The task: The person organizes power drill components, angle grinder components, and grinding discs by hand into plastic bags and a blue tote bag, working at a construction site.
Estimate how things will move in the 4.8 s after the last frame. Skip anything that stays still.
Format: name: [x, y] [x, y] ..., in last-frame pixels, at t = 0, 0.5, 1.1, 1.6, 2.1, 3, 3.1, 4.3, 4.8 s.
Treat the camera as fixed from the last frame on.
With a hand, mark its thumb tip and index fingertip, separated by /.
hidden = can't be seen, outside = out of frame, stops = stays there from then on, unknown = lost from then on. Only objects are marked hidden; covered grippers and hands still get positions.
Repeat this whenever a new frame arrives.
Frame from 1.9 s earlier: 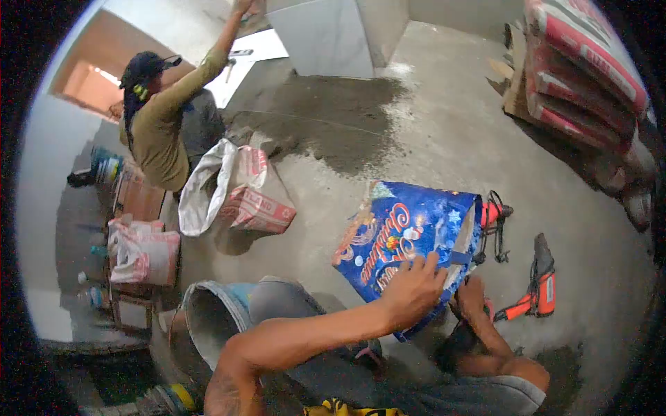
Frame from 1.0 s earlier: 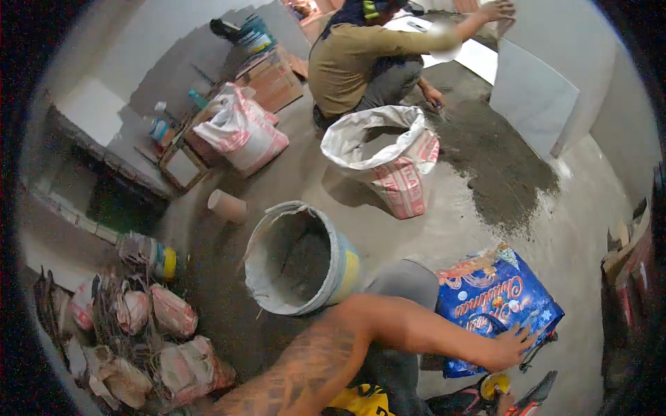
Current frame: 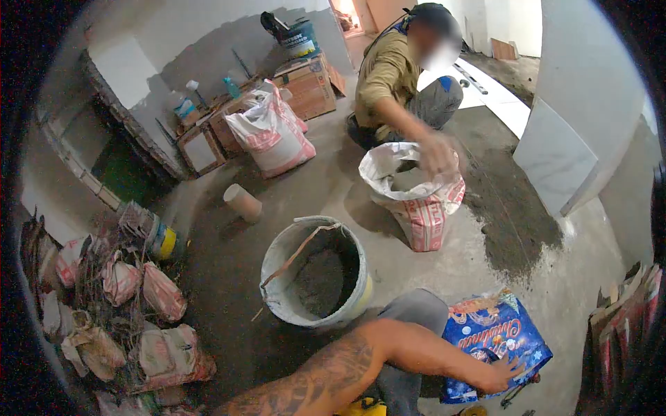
blue Christmas tote bag: [495, 341] [494, 343] [490, 339] [492, 347] [517, 358] [510, 361] stops
red and black power drill: [531, 374] [531, 374] [531, 374] [531, 374] [531, 374] [514, 370] [513, 370] [565, 400] [583, 372]
left hand: [498, 391]/[500, 387] [496, 379]/[501, 367] [520, 352]/[525, 342] [508, 345]/[514, 337] [501, 329]/[517, 322] [482, 335]/[512, 324] [479, 333]/[510, 322] [482, 335]/[512, 323] [489, 335]/[524, 321]
right hand: [491, 368]/[497, 368] [497, 385]/[502, 385] [506, 377]/[508, 380] [506, 381]/[505, 386] [513, 388]/[509, 397] [513, 379]/[527, 363] [515, 378]/[524, 362] [554, 403]/[558, 403] [549, 377]/[555, 370]

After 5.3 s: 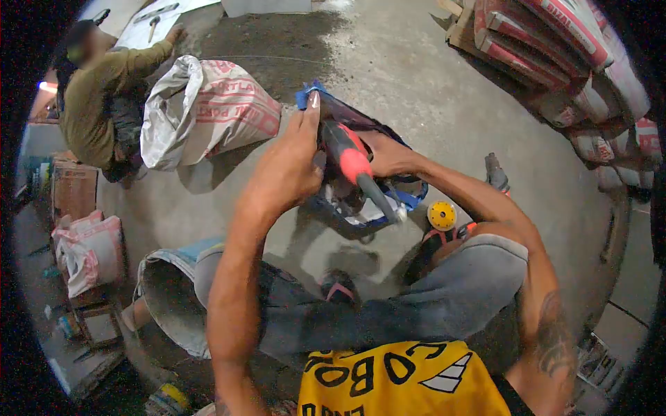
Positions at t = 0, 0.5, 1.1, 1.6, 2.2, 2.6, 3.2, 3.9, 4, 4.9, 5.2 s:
blue Christmas tote bag: [364, 166] [363, 166] [367, 159] [370, 160] [364, 153] [361, 149] [368, 143] [364, 137] [363, 139] [341, 150] [340, 147]
orange heat gun: [496, 182] [496, 182] [496, 182] [495, 194] [512, 184] [441, 177] [423, 135] [412, 133] [416, 144] [472, 170] [466, 171]
left hand: [309, 159]/[317, 101] [352, 181]/[366, 122] [323, 146]/[339, 124] [333, 157]/[347, 130] [332, 158]/[343, 115] [359, 147]/[379, 108] [330, 172]/[327, 170] [327, 141]/[330, 130] [326, 143]/[328, 126] [284, 150]/[295, 125] [281, 146]/[294, 122]
right hand: [353, 179]/[342, 149] [387, 175]/[384, 178] [451, 167]/[437, 167] [490, 198]/[513, 189] [527, 167]/[529, 164] [485, 150]/[481, 146] [459, 128]/[457, 124] [435, 113]/[434, 114] [443, 123]/[439, 128] [499, 166]/[493, 172] [491, 161]/[486, 170]

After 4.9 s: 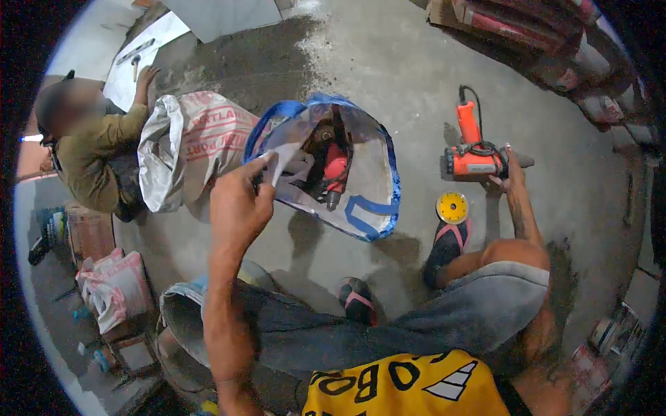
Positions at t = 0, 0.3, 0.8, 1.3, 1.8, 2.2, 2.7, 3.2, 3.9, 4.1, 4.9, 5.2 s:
blue Christmas tote bag: [328, 166] [327, 165] [311, 165] [325, 181] [327, 177] [326, 173] [334, 169] [326, 162] [355, 187] stops
orange heat gun: [479, 156] [474, 159] [464, 162] stops
small white plastic bag: [297, 166] [297, 166] [297, 166] hidden hidden hidden hidden [306, 169] [443, 132] [429, 83] [144, 23] [149, 10]
left hand: [262, 186]/[268, 156] [257, 183]/[267, 154] [269, 179]/[273, 152] [269, 200]/[266, 177] [277, 205]/[277, 181] [276, 202]/[284, 170] [286, 192]/[287, 162] [254, 141]/[253, 125] [448, 159]/[433, 137] [437, 111]/[419, 91] [107, 51]/[119, 22] [111, 59]/[135, 35]
right hand: [507, 147]/[502, 154] [498, 142]/[494, 152] [371, 162]/[363, 157] [301, 179]/[306, 175] [327, 163]/[332, 161] [311, 177]/[318, 174] [312, 179]/[321, 177] [310, 153]/[319, 159] [450, 123]/[443, 125] [434, 84]/[432, 94] [141, 0]/outside outside

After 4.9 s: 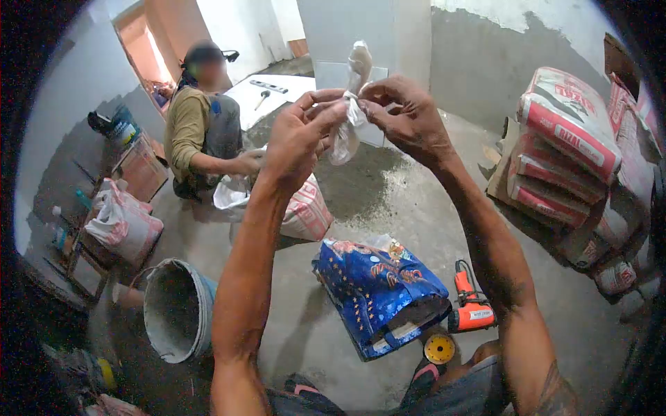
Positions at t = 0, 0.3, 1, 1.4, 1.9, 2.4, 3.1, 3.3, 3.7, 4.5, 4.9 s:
small white plastic bag: [351, 107] [355, 102] [349, 117] [340, 115] [333, 120] [333, 115] [341, 124] [346, 123] [348, 132] [351, 139] [335, 140]
left hand: [343, 108]/[346, 96] [343, 115]/[351, 112] [323, 121]/[327, 119] [301, 118]/[302, 116] [287, 114]/[297, 118] [284, 116]/[292, 116] [320, 120]/[319, 106] [326, 127]/[330, 115] [326, 133]/[330, 124] [341, 144]/[331, 135] [328, 134]/[318, 122]
right hand: [367, 103]/[368, 95] [371, 106]/[371, 104] [381, 94]/[368, 102] [375, 97]/[366, 104] [365, 108]/[359, 115] [368, 98]/[361, 103] [365, 104]/[360, 108] [364, 114]/[356, 112] [367, 113]/[360, 114] [359, 115]/[356, 119] [342, 134]/[336, 136]

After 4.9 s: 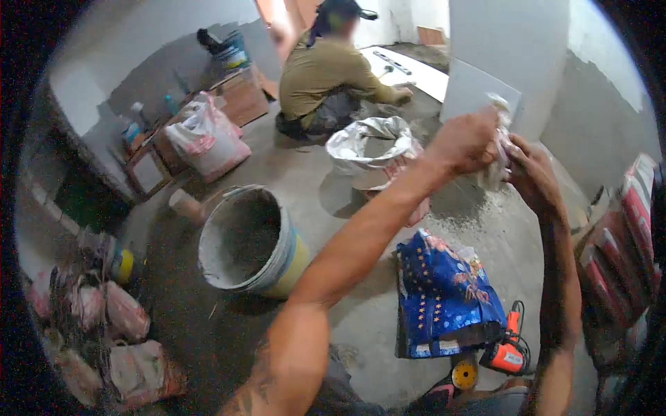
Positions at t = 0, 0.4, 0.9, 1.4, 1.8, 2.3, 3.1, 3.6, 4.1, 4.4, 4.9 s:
small white plastic bag: [497, 146] [502, 132] [505, 146] [496, 168] [501, 166] [476, 175] [481, 194] [479, 175] [474, 169] [470, 159] [481, 161]
left hand: [495, 138]/[488, 123] [497, 114]/[496, 115] [493, 141]/[496, 134] [485, 162]/[484, 154] [486, 168]/[490, 157] [479, 162]/[482, 151] [472, 186]/[486, 179] [466, 202]/[464, 206] [482, 158]/[478, 160] [478, 146]/[476, 149] [490, 154]/[490, 147]
right hand: [507, 144]/[496, 142] [515, 142]/[498, 141] [521, 144]/[506, 154] [499, 182]/[496, 185] [496, 192]/[493, 183] [496, 188]/[489, 176] [485, 215]/[481, 205] [493, 186]/[486, 174] [491, 178]/[483, 172] [500, 164]/[490, 158] [493, 167]/[483, 164]

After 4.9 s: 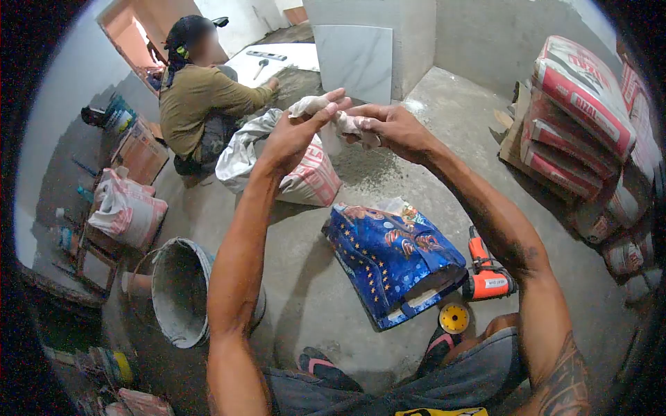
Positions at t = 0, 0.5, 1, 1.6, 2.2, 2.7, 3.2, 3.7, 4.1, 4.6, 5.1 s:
small white plastic bag: [338, 119] [351, 115] [342, 123] [332, 123] [321, 138] [321, 124] [307, 218] [327, 286] [328, 287] [328, 293] [349, 291]
left hand: [338, 108]/[342, 99] [324, 109]/[329, 106] [311, 109]/[316, 99] [298, 103]/[306, 101] [297, 115]/[306, 115] [269, 110]/[279, 105] [285, 179]/[283, 188] [310, 261]/[315, 265] [305, 290]/[303, 277] [319, 305]/[314, 281] [320, 294]/[319, 276]
right hand: [356, 117]/[347, 119] [366, 103]/[364, 106] [352, 114]/[355, 118] [360, 134]/[356, 135] [362, 111]/[359, 115] [351, 133]/[352, 138] [324, 217]/[326, 210] [310, 263]/[313, 263] [343, 245]/[344, 254] [334, 276]/[327, 260] [350, 289]/[349, 284]

